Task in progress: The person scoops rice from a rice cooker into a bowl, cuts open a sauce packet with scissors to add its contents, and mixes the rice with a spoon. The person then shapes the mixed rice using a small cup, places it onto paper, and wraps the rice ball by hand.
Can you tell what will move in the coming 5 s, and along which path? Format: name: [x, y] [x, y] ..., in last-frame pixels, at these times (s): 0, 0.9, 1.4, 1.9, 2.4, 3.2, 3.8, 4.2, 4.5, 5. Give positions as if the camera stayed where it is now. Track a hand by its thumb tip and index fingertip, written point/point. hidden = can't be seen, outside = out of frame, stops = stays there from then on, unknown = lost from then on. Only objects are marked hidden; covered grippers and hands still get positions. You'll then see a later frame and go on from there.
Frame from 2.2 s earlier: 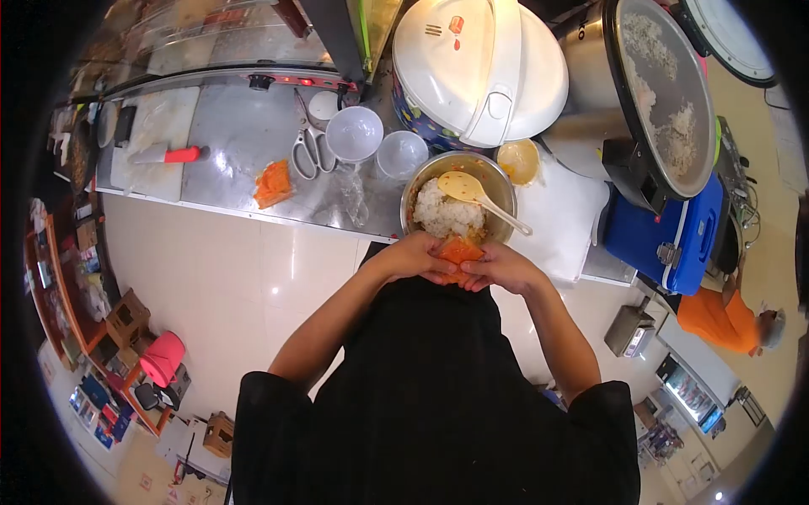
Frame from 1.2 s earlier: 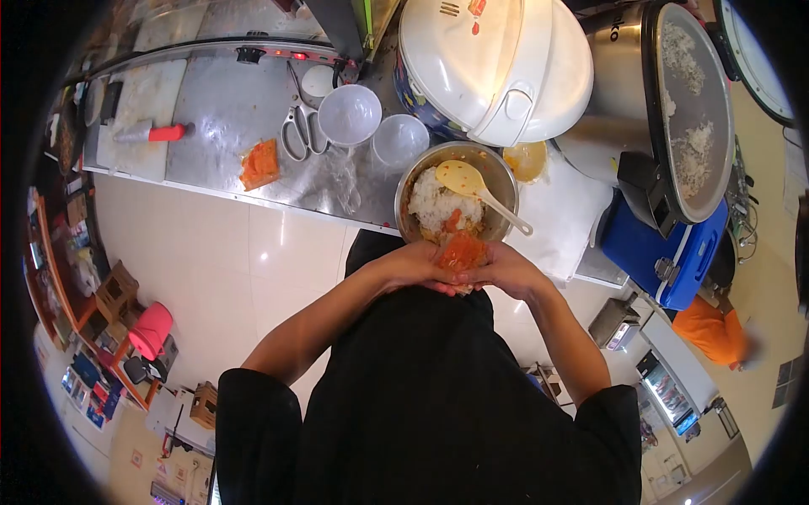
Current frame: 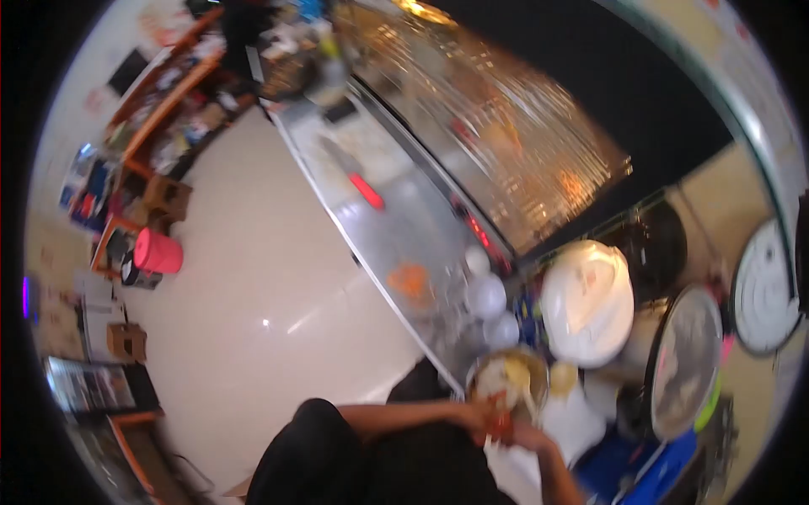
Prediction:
orange sauce packet: [498, 425] [493, 419] [491, 423] [490, 420] [490, 423] [488, 417] [487, 415] stops
left hand: [489, 438]/[499, 437] [494, 414]/[489, 426] [496, 414]/[492, 428] [490, 413]/[490, 422] [489, 412]/[491, 422] [486, 402]/[480, 418] [490, 397]/[482, 417] [488, 401]/[486, 412] [489, 394]/[483, 409] [491, 390]/[487, 406]
right hand: [493, 433]/[490, 428] [501, 413]/[497, 422] [495, 411]/[491, 416] [502, 405]/[498, 413] [496, 414]/[494, 418] [494, 403]/[485, 415] [492, 401]/[484, 412] [491, 406]/[486, 413] [490, 403]/[486, 410] [495, 393]/[483, 406]

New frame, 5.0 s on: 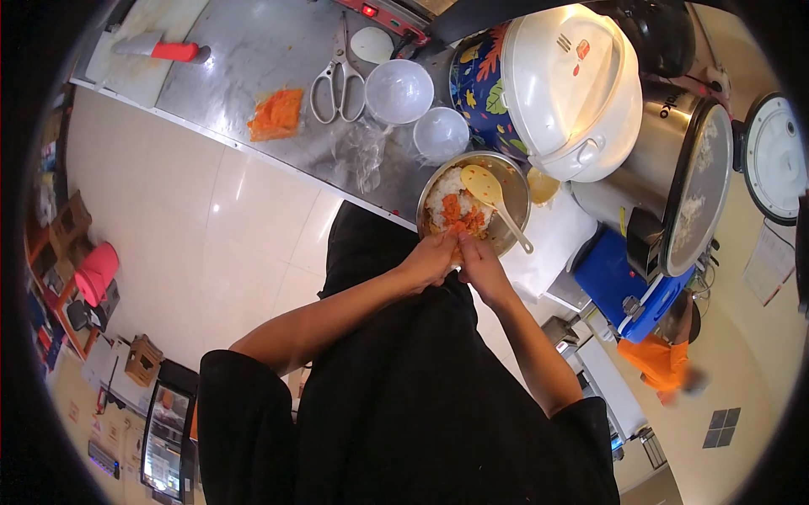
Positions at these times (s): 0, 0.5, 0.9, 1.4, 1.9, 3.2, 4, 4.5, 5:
orange sauce packet: [456, 249] [451, 243] [453, 243] [503, 283] [405, 397] [341, 429] hidden hidden hidden
pale yellow rice spoon: [490, 197] [490, 197] [490, 197] [490, 197] hidden hidden [491, 196] [506, 195] [468, 218]
left hand: [456, 229]/[457, 252] [452, 228]/[452, 256] [458, 232]/[453, 252] [429, 288]/[426, 285] [466, 403]/[472, 397] [310, 337]/[309, 330] [414, 247]/[409, 222] [425, 226]/[419, 197] [421, 224]/[416, 196]
right hand: [463, 232]/[452, 251] [457, 236]/[457, 250] [466, 234]/[464, 239] [500, 308]/[503, 294] [395, 393]/[394, 388] [371, 381]/[370, 376] [519, 251]/[535, 239] [530, 254]/[532, 232] [507, 271]/[492, 246]

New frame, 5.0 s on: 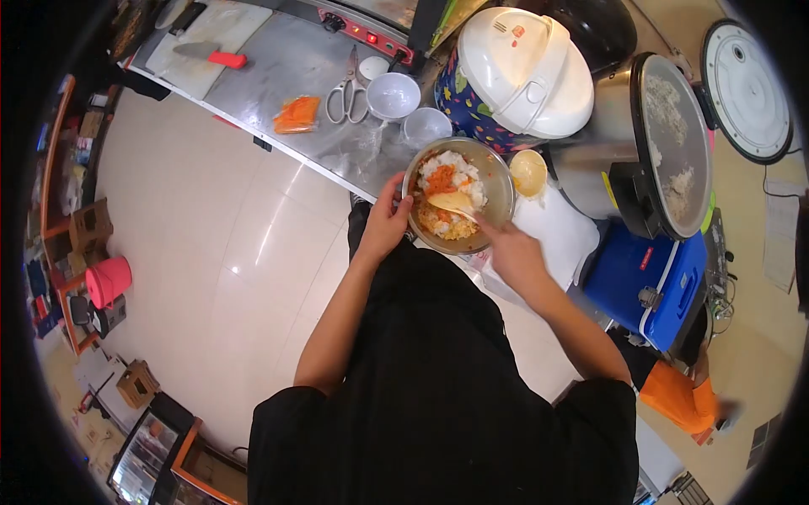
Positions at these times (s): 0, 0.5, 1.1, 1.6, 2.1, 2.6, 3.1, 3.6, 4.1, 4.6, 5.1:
steel mixing bowl of rice: [458, 196] [455, 194] [456, 195] [455, 194] [451, 192] [450, 200] [445, 192] [446, 190] [444, 188] stops
pale yellow rice spoon: [459, 207] [456, 212] [454, 205] [460, 202] [440, 206] [458, 161] [432, 212] [453, 201] [435, 215] [428, 198] [450, 213]
left hand: [410, 198]/[406, 175] [406, 192]/[403, 171] [407, 195]/[405, 173] [407, 196]/[404, 173] [400, 189]/[397, 168] [404, 183]/[407, 163] [399, 167]/[402, 152] [399, 169]/[401, 153] [397, 161]/[399, 148] [395, 156]/[398, 145] [386, 161]/[387, 148]
right hand: [500, 248]/[480, 220] [494, 235]/[476, 217] [494, 242]/[477, 215] [498, 244]/[480, 215] [489, 238]/[473, 221] [500, 194]/[483, 180] [485, 241]/[468, 223] [502, 230]/[491, 213] [479, 227]/[460, 213] [480, 216]/[464, 204] [495, 244]/[477, 222]

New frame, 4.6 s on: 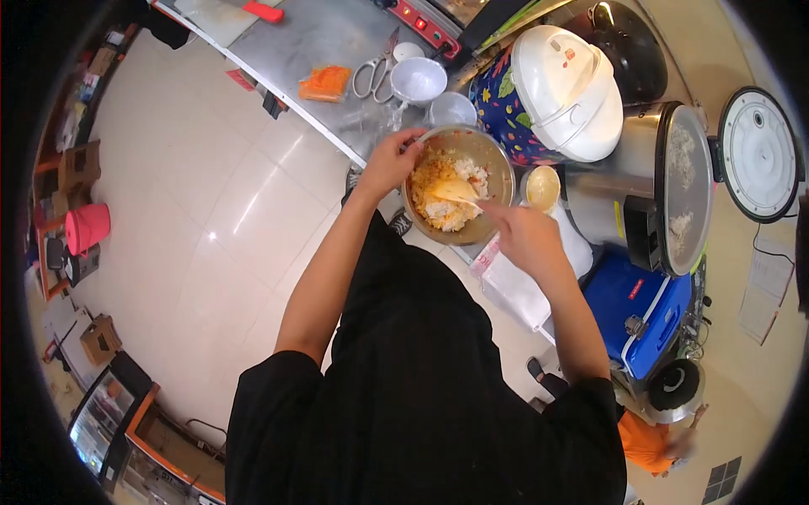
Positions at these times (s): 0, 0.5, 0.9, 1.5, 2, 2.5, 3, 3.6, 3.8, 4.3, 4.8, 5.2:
pale yellow rice spoon: [459, 194] [479, 213] [480, 215] [447, 165] [480, 217] [457, 161] [463, 199] [453, 199] [477, 211] [485, 226] [444, 193] [457, 199]
left hand: [421, 145]/[425, 134] [412, 148]/[414, 136] [408, 161]/[407, 147] [418, 146]/[424, 136] [420, 133]/[428, 125] [423, 126]/[429, 119] [429, 125]/[436, 118] [439, 125]/[448, 118] stops
right hand: [501, 222]/[486, 208] [511, 252]/[496, 227] [511, 245]/[494, 227] [488, 187]/[474, 172] [507, 243]/[490, 225] [493, 193]/[479, 177] [504, 224]/[487, 207] [487, 231]/[471, 211] [508, 244]/[491, 222] [513, 249]/[496, 230] [481, 225]/[466, 206] [497, 237]/[482, 218]

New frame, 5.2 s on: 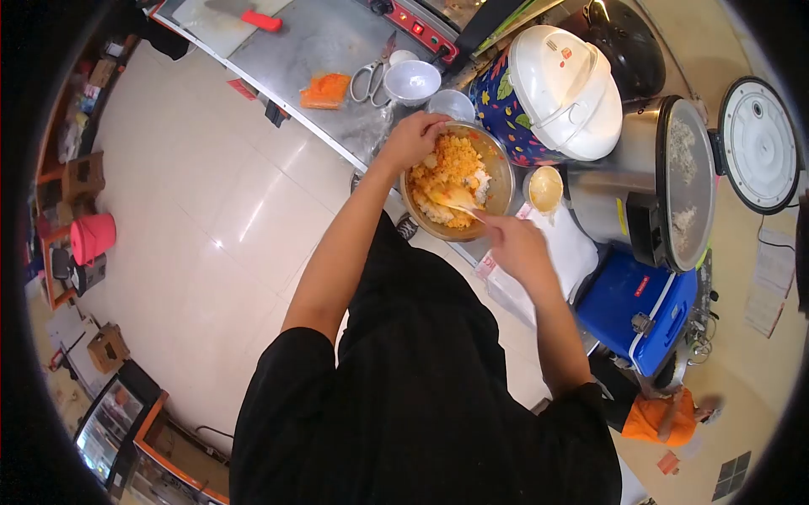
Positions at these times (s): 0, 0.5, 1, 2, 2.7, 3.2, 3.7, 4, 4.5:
pale yellow rice spoon: [460, 202] [467, 209] [449, 200] [480, 210] [457, 179] [471, 193] [491, 187] [472, 181] [458, 213]
left hand: [441, 125]/[447, 120] [439, 124]/[444, 120] [437, 121]/[436, 119] [427, 123]/[432, 118] [430, 123]/[436, 117] [430, 123]/[436, 117] [422, 134]/[429, 129] [420, 138]/[427, 132] [422, 132]/[427, 125]
right hand: [501, 238]/[486, 220] [495, 235]/[479, 216] [488, 234]/[472, 219] [511, 238]/[494, 221] [491, 219]/[475, 196] [506, 228]/[488, 210] [515, 222]/[501, 200] [501, 222]/[489, 200] [493, 247]/[490, 217]

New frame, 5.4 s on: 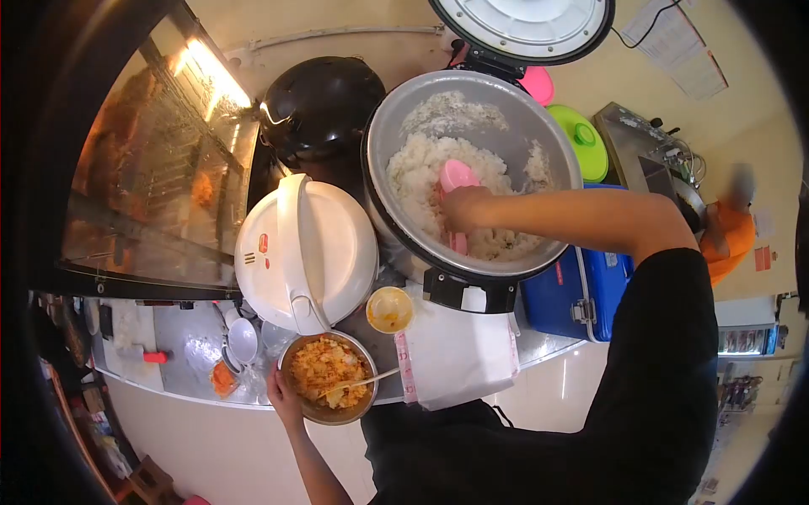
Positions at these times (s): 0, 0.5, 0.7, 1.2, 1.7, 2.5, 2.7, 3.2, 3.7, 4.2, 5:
steel mixing bowl of rice: [327, 376] [329, 376] [329, 376] [328, 377] [329, 377] [320, 385] [321, 385] [332, 377] [325, 390] [334, 379] outside
pale yellow rice spoon: [346, 386] [346, 386] [346, 386] [346, 386] [346, 386] [346, 386] [346, 386] [346, 386] [346, 386] [352, 391] [326, 387]
pink plastic scoop: [458, 179] [454, 160] [462, 131] [430, 189] [451, 170] [377, 346] [335, 357] [503, 172] [454, 190] stops
left hand: [278, 373]/[277, 362] [278, 372]/[278, 362] [277, 373]/[278, 363] [278, 374]/[276, 364] [278, 371]/[280, 361] [277, 371]/[283, 363] [278, 370]/[285, 361] [299, 376]/[297, 367] [294, 389]/[288, 372] [297, 375]/[293, 358] unknown
right hand: [456, 225]/[461, 219] [486, 196]/[489, 192] [498, 137]/[496, 134] [475, 176]/[467, 171] [491, 182]/[477, 171] [414, 378]/[401, 354] [376, 373]/[347, 353] [544, 209]/[536, 176] [392, 374]/[394, 361] [380, 361]/[375, 356] [378, 398]/[358, 380]

